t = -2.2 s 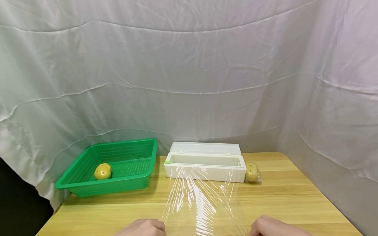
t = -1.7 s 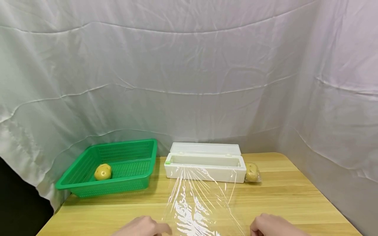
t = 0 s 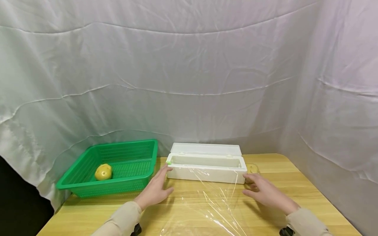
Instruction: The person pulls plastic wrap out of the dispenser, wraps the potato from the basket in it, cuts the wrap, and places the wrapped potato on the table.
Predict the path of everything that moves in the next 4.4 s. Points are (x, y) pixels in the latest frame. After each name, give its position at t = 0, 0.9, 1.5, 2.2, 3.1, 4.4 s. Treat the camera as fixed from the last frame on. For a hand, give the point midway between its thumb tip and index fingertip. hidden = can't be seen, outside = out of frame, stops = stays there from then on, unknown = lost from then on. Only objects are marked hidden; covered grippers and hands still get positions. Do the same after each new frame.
left hand: (174, 178) (174, 183) (176, 209) (175, 211) (172, 201) (131, 157)
right hand: (244, 183) (242, 189) (239, 197) (246, 198) stops

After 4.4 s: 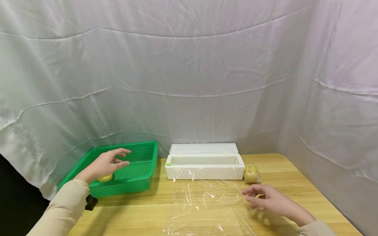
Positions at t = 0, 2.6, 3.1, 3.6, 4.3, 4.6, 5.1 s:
yellow potato: (105, 177) (114, 173) (118, 172) (119, 166) (133, 156) (142, 161) (164, 174)
left hand: (132, 158) (117, 172) (121, 171) (124, 165) (136, 154) (146, 157) (169, 169)

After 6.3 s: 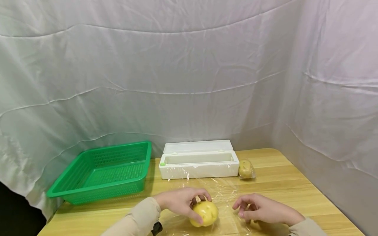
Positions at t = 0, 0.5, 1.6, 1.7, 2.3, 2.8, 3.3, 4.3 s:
clear plastic wrap sheet: (214, 199) (214, 199) (202, 203) stops
left hand: (207, 213) (210, 216) outside outside outside outside outside outside
right hand: (238, 213) (240, 216) (245, 222) (246, 222) (247, 225) (244, 230) (249, 230) (253, 234)

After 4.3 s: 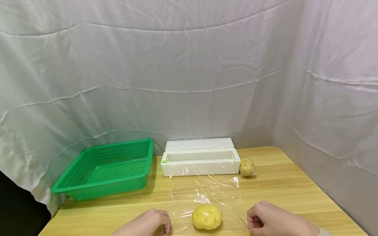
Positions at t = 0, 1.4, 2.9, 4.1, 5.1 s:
left hand: (170, 235) (170, 224) (188, 228) (193, 219) (204, 217)
right hand: (253, 230) (251, 224) (231, 226) (220, 213) (219, 220)

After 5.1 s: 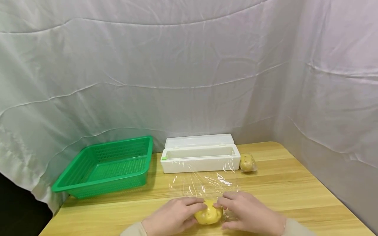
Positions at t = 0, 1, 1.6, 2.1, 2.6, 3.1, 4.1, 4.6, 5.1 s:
clear plastic wrap sheet: (205, 190) (204, 185) (203, 183) (204, 180) (202, 178) (202, 176) (200, 174) stops
yellow potato: (209, 212) (207, 205) (205, 199) (206, 195) (204, 192) (202, 189) (200, 180) stops
left hand: (203, 214) (202, 202) (199, 194) (201, 195) (200, 192) (200, 186) (196, 181) (195, 180) (188, 179)
right hand: (219, 217) (213, 204) (210, 199) (212, 195) (210, 182) (208, 189) (203, 178) stops

